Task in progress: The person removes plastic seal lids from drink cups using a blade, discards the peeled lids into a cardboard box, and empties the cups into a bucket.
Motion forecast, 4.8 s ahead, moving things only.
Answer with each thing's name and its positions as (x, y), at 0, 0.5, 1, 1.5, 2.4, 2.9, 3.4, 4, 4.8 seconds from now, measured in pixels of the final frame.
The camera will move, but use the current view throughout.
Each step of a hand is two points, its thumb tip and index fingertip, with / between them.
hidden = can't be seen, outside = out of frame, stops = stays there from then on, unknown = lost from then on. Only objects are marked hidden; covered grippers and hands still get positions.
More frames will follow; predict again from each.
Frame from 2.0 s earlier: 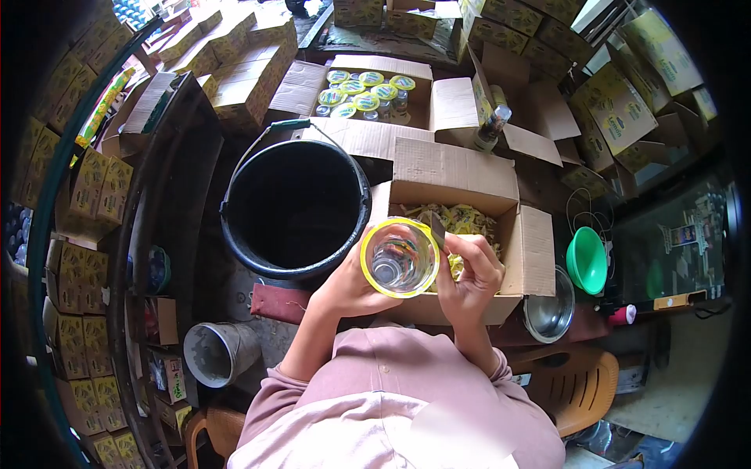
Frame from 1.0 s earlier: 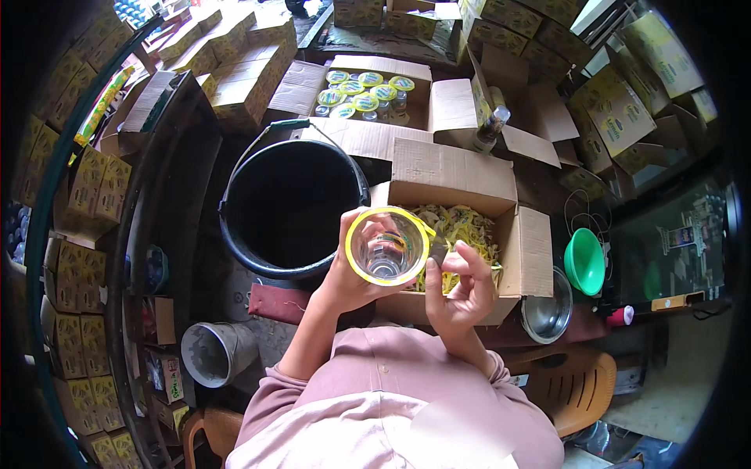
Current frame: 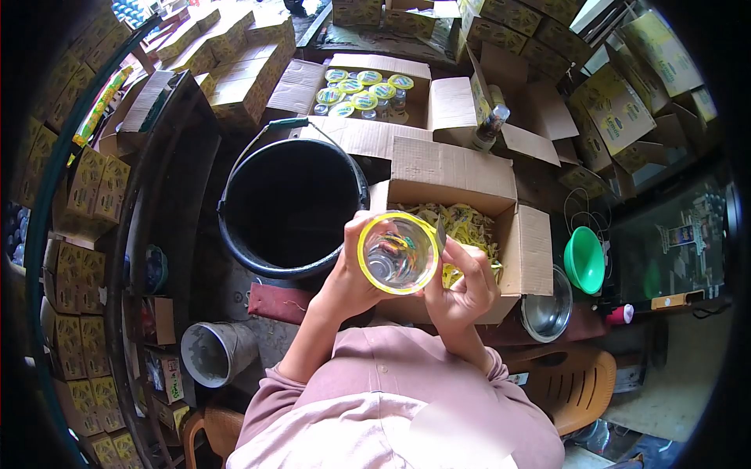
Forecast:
clear plastic cup with yellow rim: (398, 253) (399, 248) (408, 254) (406, 240) (414, 243) stops
small metal blade: (441, 233) (454, 247) (453, 236) (457, 245) (459, 237) (455, 242) (459, 235) (482, 236) (476, 202)
left hand: (419, 296)/(379, 216) (423, 300)/(388, 215) (427, 304)/(396, 217) (424, 285)/(394, 212) (425, 280)/(401, 217) (423, 281)/(400, 217) (423, 280)/(408, 218) (409, 268)/(400, 213) (410, 269)/(405, 216)
right hand: (435, 254)/(446, 238) (442, 261)/(458, 249) (443, 257)/(457, 242) (450, 256)/(461, 248) (451, 251)/(463, 240) (450, 253)/(458, 243) (453, 249)/(463, 236) (479, 248)/(481, 239) (465, 227)/(469, 224)

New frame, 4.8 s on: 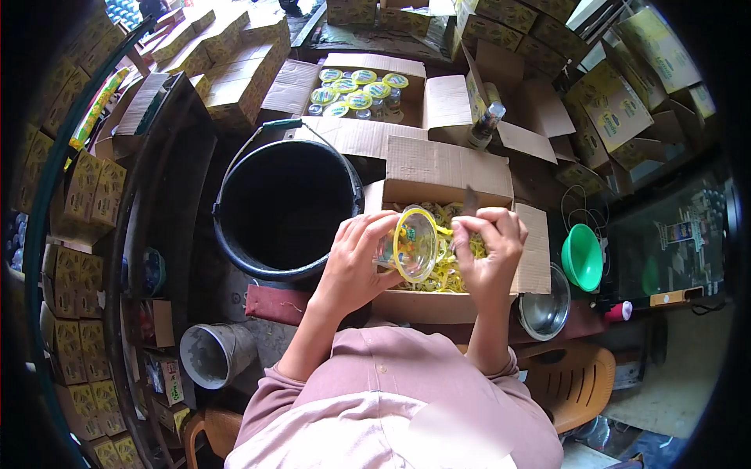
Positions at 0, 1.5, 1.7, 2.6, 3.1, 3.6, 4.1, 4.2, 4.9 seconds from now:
clear plastic cup with yellow rim: (410, 245) (396, 232) (400, 235) (402, 250) (404, 254) (399, 250) (406, 258) (404, 258) (396, 249)
small metal blade: (471, 202) (450, 237) (447, 236) (429, 241) (441, 239) (446, 249) stops
left hand: (404, 270)/(398, 218) (409, 264)/(387, 208) (409, 267)/(389, 211) (409, 281)/(393, 220) (408, 287)/(403, 225) (407, 288)/(402, 220) (410, 296)/(408, 230) (408, 295)/(409, 231) (415, 292)/(396, 219)
right hand: (459, 228)/(463, 224) (434, 239)/(459, 217) (436, 239)/(446, 224) (439, 246)/(438, 240) (437, 248)/(444, 239) (437, 260)/(447, 253) stops

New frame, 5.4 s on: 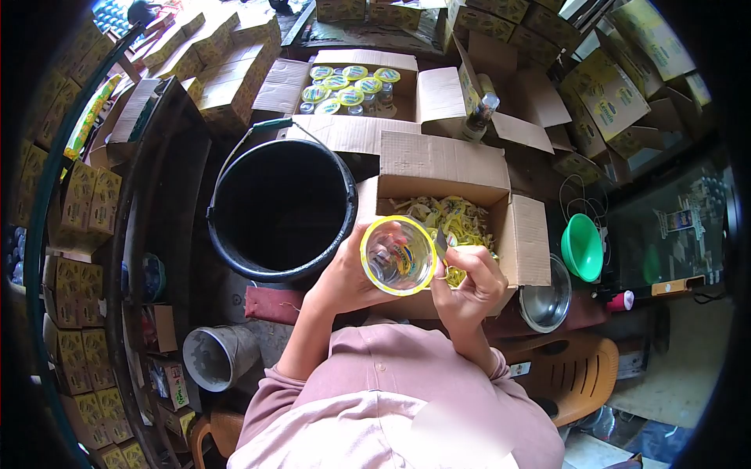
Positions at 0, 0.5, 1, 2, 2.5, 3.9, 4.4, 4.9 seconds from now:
left hand: (405, 288)/(378, 211) (404, 301)/(397, 229) (404, 295)/(386, 213) (404, 298)/(395, 224) (411, 277)/(392, 213) (407, 293)/(406, 232) (403, 303)/(413, 245) (408, 295)/(404, 230)

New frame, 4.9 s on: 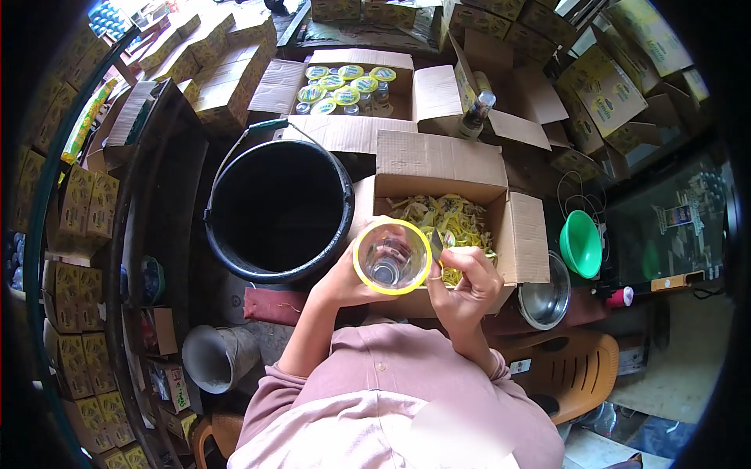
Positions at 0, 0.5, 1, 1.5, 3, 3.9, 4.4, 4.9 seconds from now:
clear plastic cup with yellow rim: (392, 257) (394, 264) (376, 246) (391, 238) (389, 231) (386, 215) stops
small metal blade: (437, 245) (436, 245) (487, 230) (439, 237) (449, 256) (430, 215) (428, 202) (431, 214)
left hand: (406, 295)/(401, 229) (401, 306)/(405, 239) (397, 279)/(392, 222) (412, 272)/(400, 213) (407, 259)/(395, 204) (409, 250)/(374, 190) (409, 247)/(376, 186) (401, 244)/(375, 185)
right hand: (432, 263)/(441, 256) (431, 262)/(439, 255) (473, 243)/(484, 236) (439, 250)/(445, 235) (459, 259)/(466, 219) (424, 229)/(433, 212) (423, 218)/(430, 195) (425, 225)/(432, 207)

